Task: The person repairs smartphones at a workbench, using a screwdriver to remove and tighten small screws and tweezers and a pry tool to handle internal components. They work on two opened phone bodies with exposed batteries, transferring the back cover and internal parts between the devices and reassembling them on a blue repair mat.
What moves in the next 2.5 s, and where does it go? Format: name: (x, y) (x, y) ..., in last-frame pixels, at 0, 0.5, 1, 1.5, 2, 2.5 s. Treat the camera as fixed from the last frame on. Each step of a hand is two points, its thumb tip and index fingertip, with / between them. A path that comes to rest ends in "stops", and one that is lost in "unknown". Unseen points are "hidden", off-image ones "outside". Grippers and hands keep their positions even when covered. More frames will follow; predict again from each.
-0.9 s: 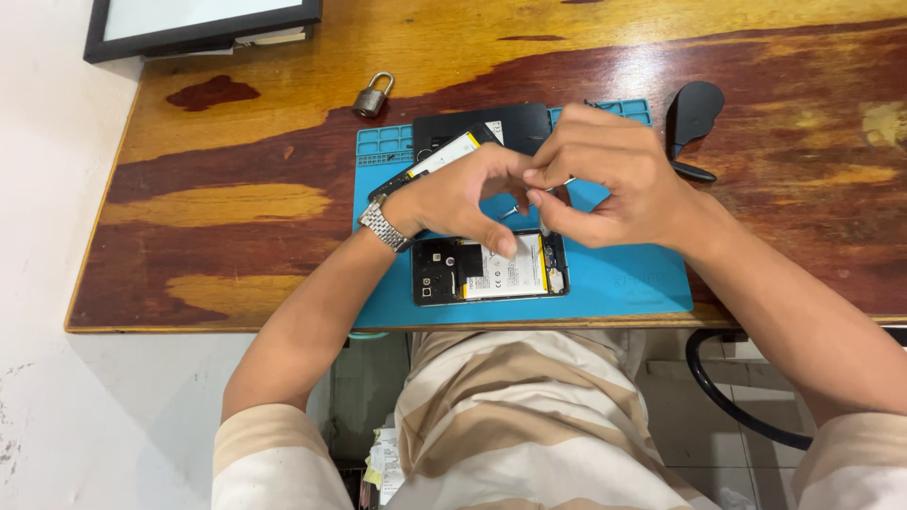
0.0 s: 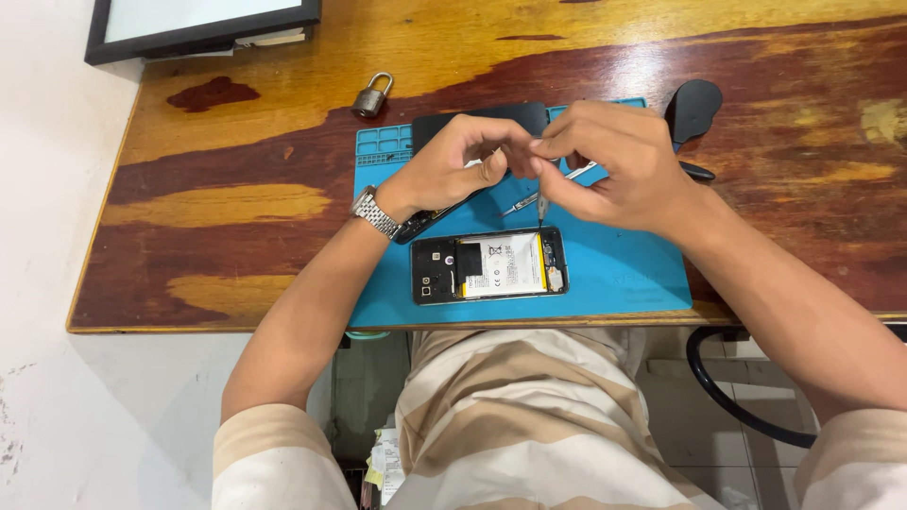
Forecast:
gray precision screwdriver: (541, 193) (547, 185) (546, 182) (560, 162) (588, 116) (571, 98)
left hand: (506, 168)/(542, 159) (516, 150)/(544, 162) (533, 182)/(539, 171) (537, 223)/(538, 210) (534, 160)/(533, 155) (518, 112)/(515, 136)
right hand: (539, 163)/(549, 152) (546, 151)/(553, 137) (545, 145)/(557, 136) (566, 115)/(581, 113) (618, 60)/(632, 64) (607, 70)/(623, 60)

